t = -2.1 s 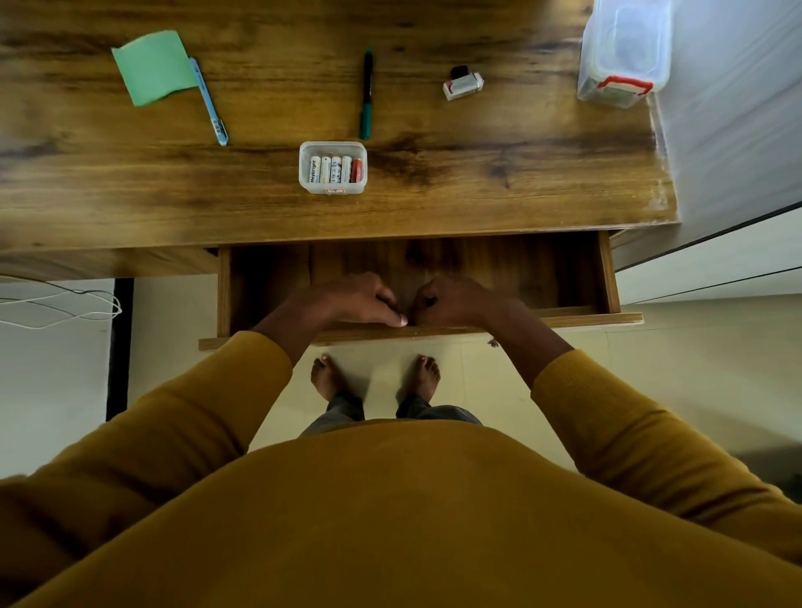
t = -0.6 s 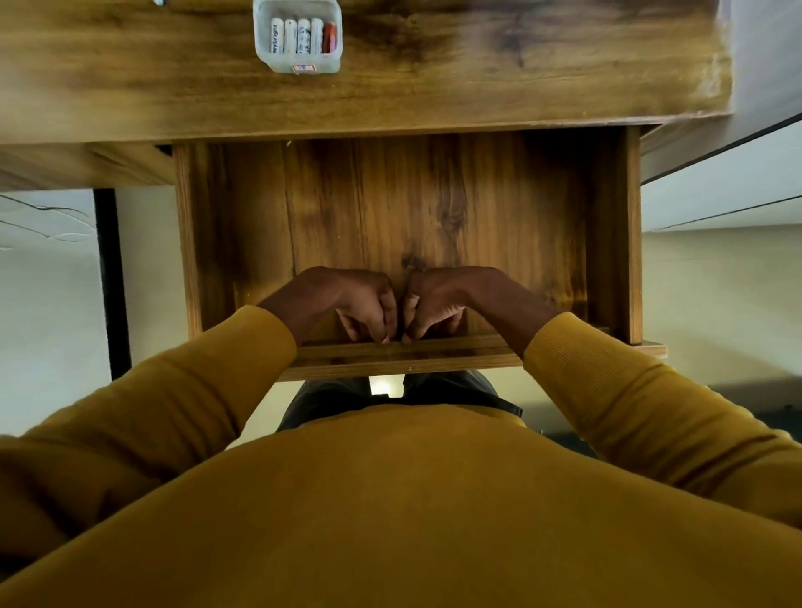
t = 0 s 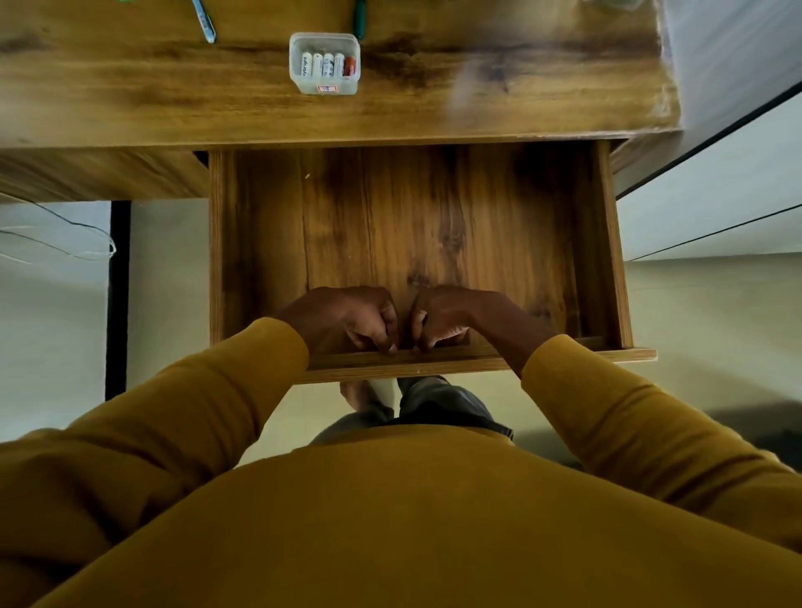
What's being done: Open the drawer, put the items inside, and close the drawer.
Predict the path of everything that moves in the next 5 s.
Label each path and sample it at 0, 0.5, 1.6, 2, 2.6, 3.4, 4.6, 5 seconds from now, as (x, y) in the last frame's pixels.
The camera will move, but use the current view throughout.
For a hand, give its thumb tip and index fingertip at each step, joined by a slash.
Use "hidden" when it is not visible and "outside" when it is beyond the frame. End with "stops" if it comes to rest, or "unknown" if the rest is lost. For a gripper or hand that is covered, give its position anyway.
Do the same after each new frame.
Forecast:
wooden drawer: (419, 253) (420, 263) (414, 277) (416, 283) (416, 308) stops
small clear tub of batteries: (325, 64) (325, 64) (325, 64) (325, 64) (325, 64) (327, 65) (410, 302) (412, 270)
left hand: (394, 347)/(395, 343) (397, 382)/(397, 375) (398, 414)/(397, 404) (398, 414)/(399, 405) (373, 252)/(371, 246) (284, 52)/(294, 50) (381, 303)/(379, 291) (386, 277)/(384, 253)
right hand: (422, 346)/(415, 346) (419, 387)/(415, 381) (423, 415)/(421, 404) (421, 413)/(419, 404) (381, 246)/(376, 245) (357, 59)/(363, 54) (444, 300)/(443, 295) (442, 276)/(436, 264)

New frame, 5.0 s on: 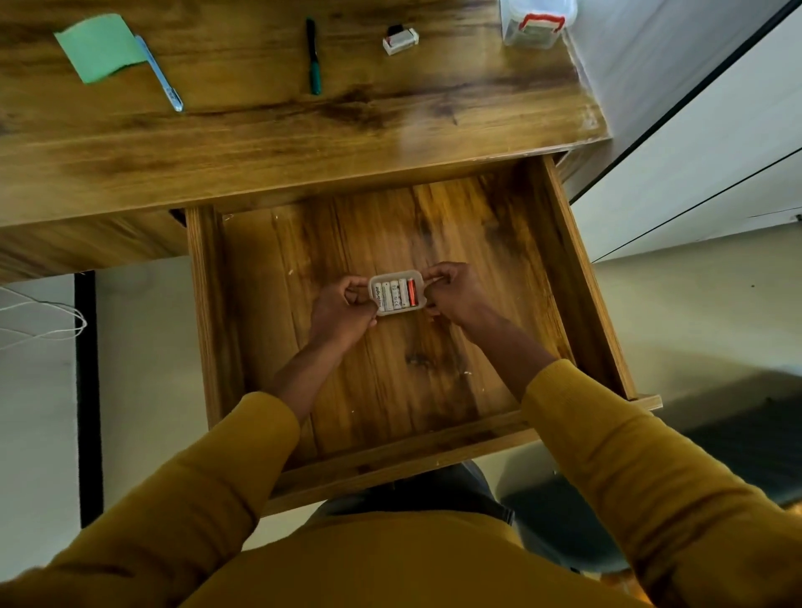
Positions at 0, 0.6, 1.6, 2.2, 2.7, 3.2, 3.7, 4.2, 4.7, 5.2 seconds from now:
light blue pen: (159, 73) (159, 73) (159, 73) (158, 66) (241, 111) (353, 326) (358, 348) (359, 345) (363, 348) (365, 355)
black and green pen: (313, 56) (313, 56) (313, 56) (316, 58) (312, 102) (358, 304) (377, 341) (375, 345) (372, 347) (374, 355)
left hand: (373, 304)/(368, 282) (365, 297)/(362, 274) (215, 99)/(225, 102) (191, 87)/(159, 81) (258, 126)/(248, 132) (364, 335)/(351, 337) (367, 367)/(356, 365) (360, 363)/(358, 361) (362, 365)/(360, 363) (348, 318)/(350, 317)
right hand: (427, 295)/(418, 285) (416, 280)/(409, 271) (308, 77)/(303, 77) (313, 71)/(319, 59) (303, 111)/(315, 106) (357, 322)/(367, 317) (375, 358)/(385, 351) (377, 363)/(381, 353) (377, 366)/(379, 358) (373, 316)/(375, 313)

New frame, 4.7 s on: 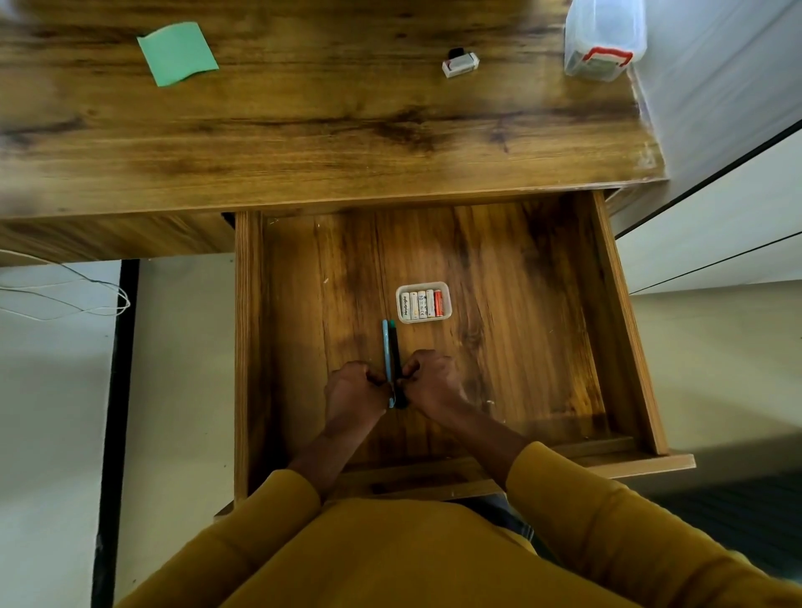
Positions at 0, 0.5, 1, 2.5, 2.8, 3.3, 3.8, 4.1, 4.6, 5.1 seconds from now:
white eraser: (460, 65) (460, 65) (460, 65) (371, 149) (374, 151) (377, 154) (346, 274) (339, 361) (341, 376) (341, 376)
small black-headed key: (456, 53) (456, 53) (456, 53) (456, 53) (454, 69) (451, 96) (385, 254) (363, 334) (359, 365) (359, 364)
left hand: (386, 382)/(384, 379) (379, 336)/(381, 335) (384, 156)/(379, 140) (369, 116)/(394, 122) (368, 118)/(396, 126) (380, 135)/(395, 135) (354, 267)/(355, 270) (343, 337)/(341, 334) (331, 357)/(338, 349) (326, 337)/(333, 328)
right hand: (401, 384)/(403, 377) (404, 336)/(405, 334) (423, 128)/(426, 118) (394, 97)/(394, 96) (469, 75)/(453, 42) (452, 102)/(452, 90) (384, 254)/(388, 245) (368, 335)/(365, 328) (360, 361)/(354, 357) (356, 330)/(350, 325)

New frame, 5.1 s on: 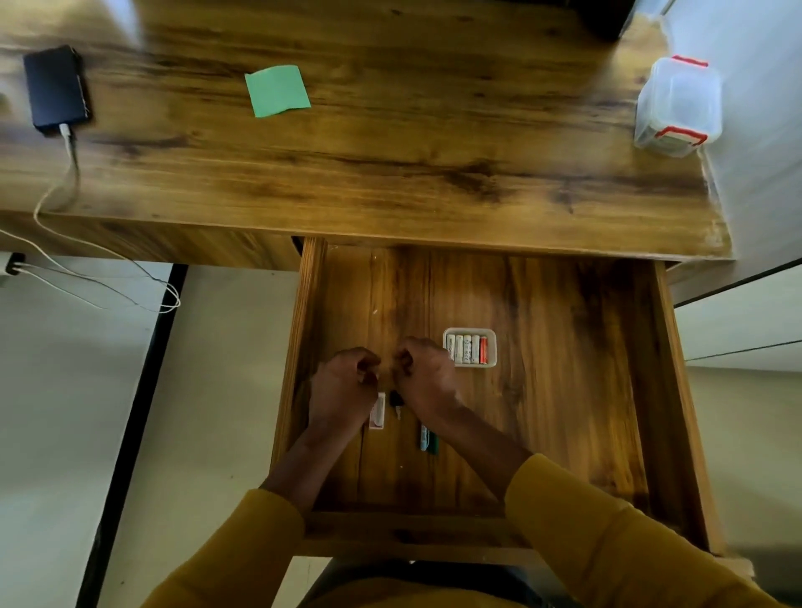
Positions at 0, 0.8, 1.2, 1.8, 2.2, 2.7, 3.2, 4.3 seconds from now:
green sticky note: (277, 90) (277, 90) (277, 90) (268, 85) (277, 84) (383, 245) (469, 397) (497, 356)
left hand: (371, 369)/(380, 361) (326, 209)/(285, 165) (323, 205)/(280, 153) (323, 204)/(280, 153) (318, 187)/(281, 170) (351, 255)/(351, 248) (437, 386)/(431, 384) (473, 483)/(466, 459)
right hand: (400, 366)/(395, 360) (317, 172)/(318, 126) (285, 126)/(291, 73) (287, 102)/(279, 87) (308, 86)/(303, 65) (418, 246)/(410, 246) (495, 391)/(498, 385) (479, 479)/(475, 468)

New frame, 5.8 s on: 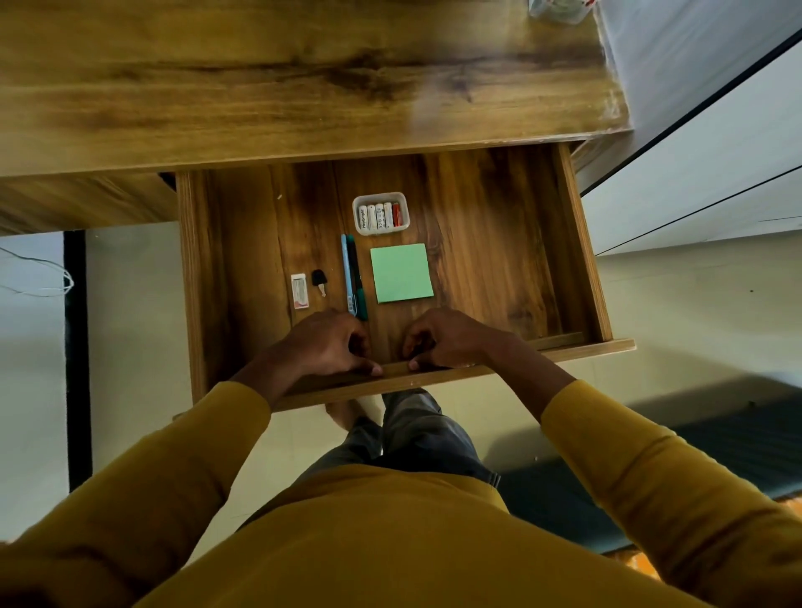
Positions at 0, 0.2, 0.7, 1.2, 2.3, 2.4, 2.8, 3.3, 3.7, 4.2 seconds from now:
wooden drawer: (391, 270) (390, 261) (389, 243) (390, 228) (386, 194) (385, 193) (387, 182) (385, 171) (389, 163) (383, 152)
left hand: (384, 369)/(364, 353) (380, 351)/(364, 338) (377, 290)/(360, 281) (372, 287)/(349, 198) (365, 211)/(342, 112) (364, 202)/(342, 111) (358, 181)/(340, 119) (353, 167)/(340, 132) (355, 168)/(339, 133) (341, 98)/(331, 96)
right hand: (409, 361)/(405, 355) (399, 333)/(401, 332) (389, 317)/(395, 291) (383, 285)/(395, 223) (372, 206)/(378, 118) (372, 200)/(379, 119) (374, 179)/(382, 127) (367, 157)/(384, 122) (368, 153)/(383, 124) (348, 103)/(363, 94)

